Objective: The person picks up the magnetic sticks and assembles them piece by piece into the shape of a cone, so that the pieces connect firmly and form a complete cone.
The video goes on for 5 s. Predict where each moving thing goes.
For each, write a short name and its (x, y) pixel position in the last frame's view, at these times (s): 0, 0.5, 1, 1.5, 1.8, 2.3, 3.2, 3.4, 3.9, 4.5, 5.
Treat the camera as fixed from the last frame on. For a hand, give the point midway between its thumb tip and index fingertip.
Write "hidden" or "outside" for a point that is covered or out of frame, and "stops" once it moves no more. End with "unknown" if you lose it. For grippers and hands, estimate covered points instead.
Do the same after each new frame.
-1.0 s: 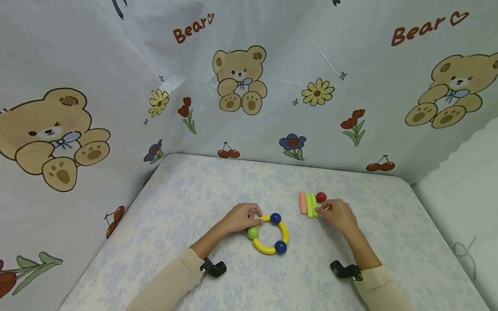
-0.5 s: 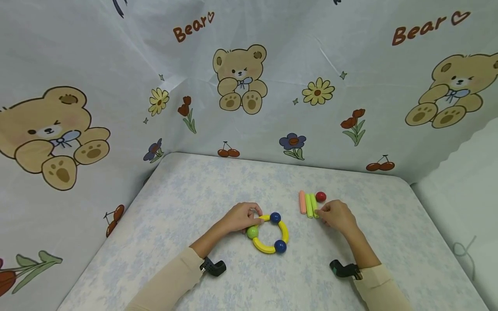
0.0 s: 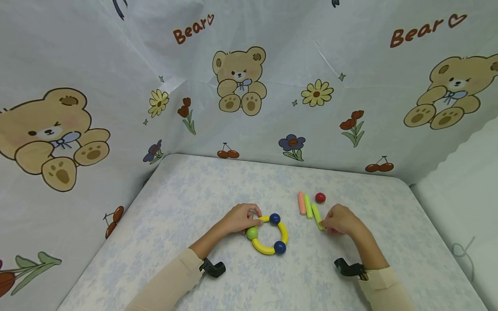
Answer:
light green magnetic stick: (317, 217) (318, 218) (321, 215) (314, 208) (305, 207) (292, 206) (279, 207) (279, 207) (278, 204) (274, 199) (273, 199)
right hand: (327, 229) (324, 226) (327, 224) (317, 215) (309, 213) (295, 212) (282, 214) (284, 215) (289, 229) (287, 238) (292, 235)

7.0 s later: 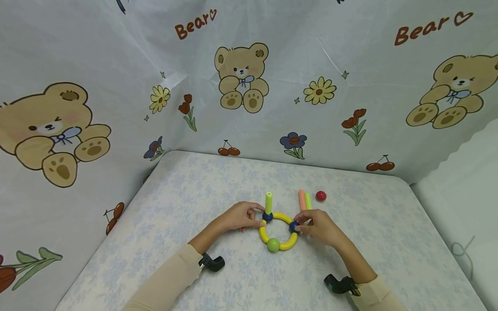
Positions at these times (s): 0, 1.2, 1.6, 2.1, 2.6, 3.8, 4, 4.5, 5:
light green magnetic stick: (308, 202) (308, 202) (307, 205) (307, 205) (307, 205) (299, 209) (298, 210) (299, 213) (300, 217)
right hand: (298, 226) (312, 211) (314, 208) (314, 207) (312, 206) (305, 213) (303, 214) (302, 217) (300, 228)

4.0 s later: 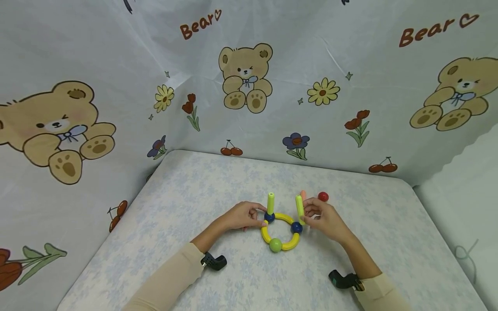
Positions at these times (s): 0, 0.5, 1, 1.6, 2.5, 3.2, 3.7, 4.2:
light green magnetic stick: (271, 204) (271, 204) (272, 204) (272, 204) (270, 208) (266, 221) (266, 225) (265, 226)
light green magnetic stick: (300, 210) (301, 213) (302, 217) (303, 220) (303, 214) (294, 208) (286, 205) (285, 203)
left hand: (271, 219) (271, 219) (271, 220) (271, 221) (271, 223) (265, 231) (264, 232) (264, 225)
right hand: (305, 214) (304, 218) (302, 228) (301, 232) (305, 230) (299, 225) (294, 219) (295, 216)

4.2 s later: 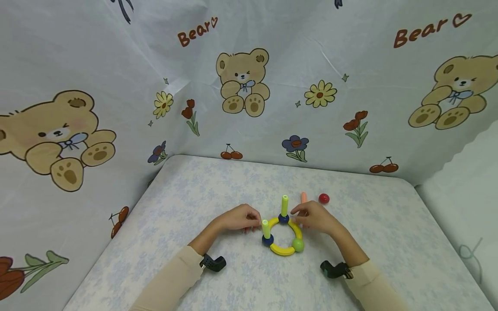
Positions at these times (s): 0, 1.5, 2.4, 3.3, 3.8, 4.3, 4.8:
pink magnetic stick: (304, 199) (303, 205) (307, 217) (304, 232) stops
right hand: (295, 218) (306, 203) (310, 216) (308, 234) (310, 230) (324, 201) (327, 195)

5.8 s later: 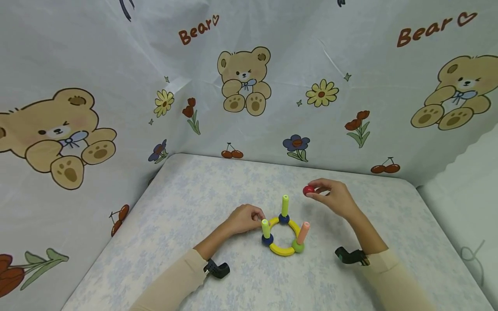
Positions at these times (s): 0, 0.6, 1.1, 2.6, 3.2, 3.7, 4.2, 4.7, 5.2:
light green magnetic stick: (266, 229) (266, 229) (266, 229) (276, 225) stops
light green magnetic stick: (285, 206) (285, 206) (285, 206) (285, 216) (285, 217) hidden hidden hidden hidden
red magnetic ball: (308, 190) (291, 190) (288, 192) (286, 208) (284, 209) (284, 210) (284, 210) (286, 212) (288, 213)
left hand: (269, 225) (268, 225) (268, 225) (279, 230) (280, 228) (279, 209) (287, 209) (289, 210) (291, 212)
right hand: (311, 191) (296, 190) (292, 193) (292, 208) (291, 210) (312, 212) (308, 229) (300, 228) (296, 228)

